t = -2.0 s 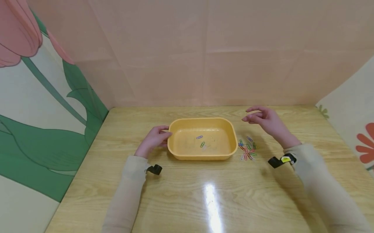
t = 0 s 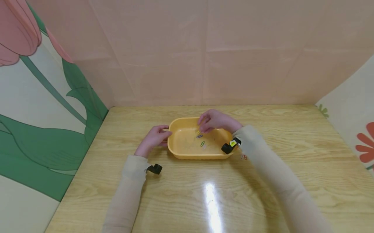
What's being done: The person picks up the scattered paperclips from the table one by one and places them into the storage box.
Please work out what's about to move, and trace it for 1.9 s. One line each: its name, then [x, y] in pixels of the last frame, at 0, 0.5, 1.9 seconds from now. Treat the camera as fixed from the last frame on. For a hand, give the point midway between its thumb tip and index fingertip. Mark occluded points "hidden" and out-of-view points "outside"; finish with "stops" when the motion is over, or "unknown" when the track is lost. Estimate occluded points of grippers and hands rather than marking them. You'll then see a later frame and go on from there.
yellow paperclip: [198, 131] [198, 139] [199, 141]
right hand: [207, 127] [207, 134] [221, 115]

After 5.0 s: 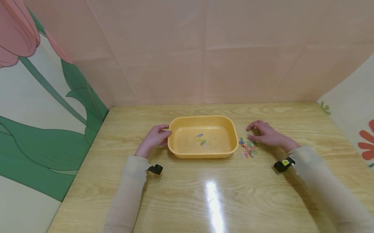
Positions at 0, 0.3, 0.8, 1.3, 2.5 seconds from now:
purple paperclip: [250, 137] [250, 137] [249, 136] [249, 135] [241, 117]
right hand: [255, 135] [256, 134] [256, 135] [256, 135] [248, 116]

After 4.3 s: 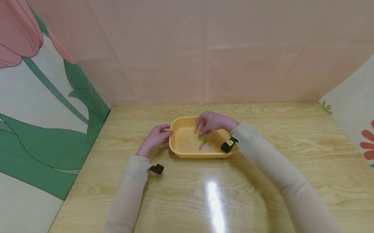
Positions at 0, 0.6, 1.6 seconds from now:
right hand: [205, 132] [210, 123] [237, 111]

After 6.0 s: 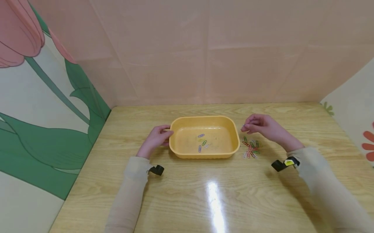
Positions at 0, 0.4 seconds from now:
blue paperclip: [243, 129] [238, 124]
right hand: [253, 126] [246, 123]

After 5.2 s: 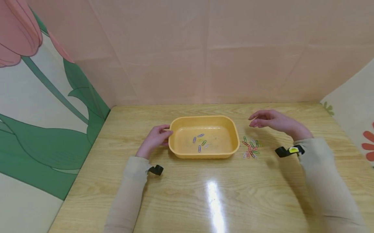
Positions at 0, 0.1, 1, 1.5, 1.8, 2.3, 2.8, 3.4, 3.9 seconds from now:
green paperclip: [245, 138] [245, 138] [245, 138] [245, 138] [245, 138] [244, 138] [245, 138] [246, 121] [223, 122]
right hand: [259, 121] [259, 122] [255, 132] [252, 137] [251, 138] [252, 139] [252, 139] [253, 120] [231, 121]

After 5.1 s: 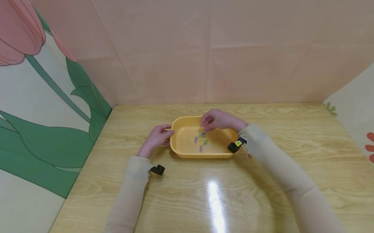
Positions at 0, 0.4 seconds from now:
right hand: [211, 127] [213, 119]

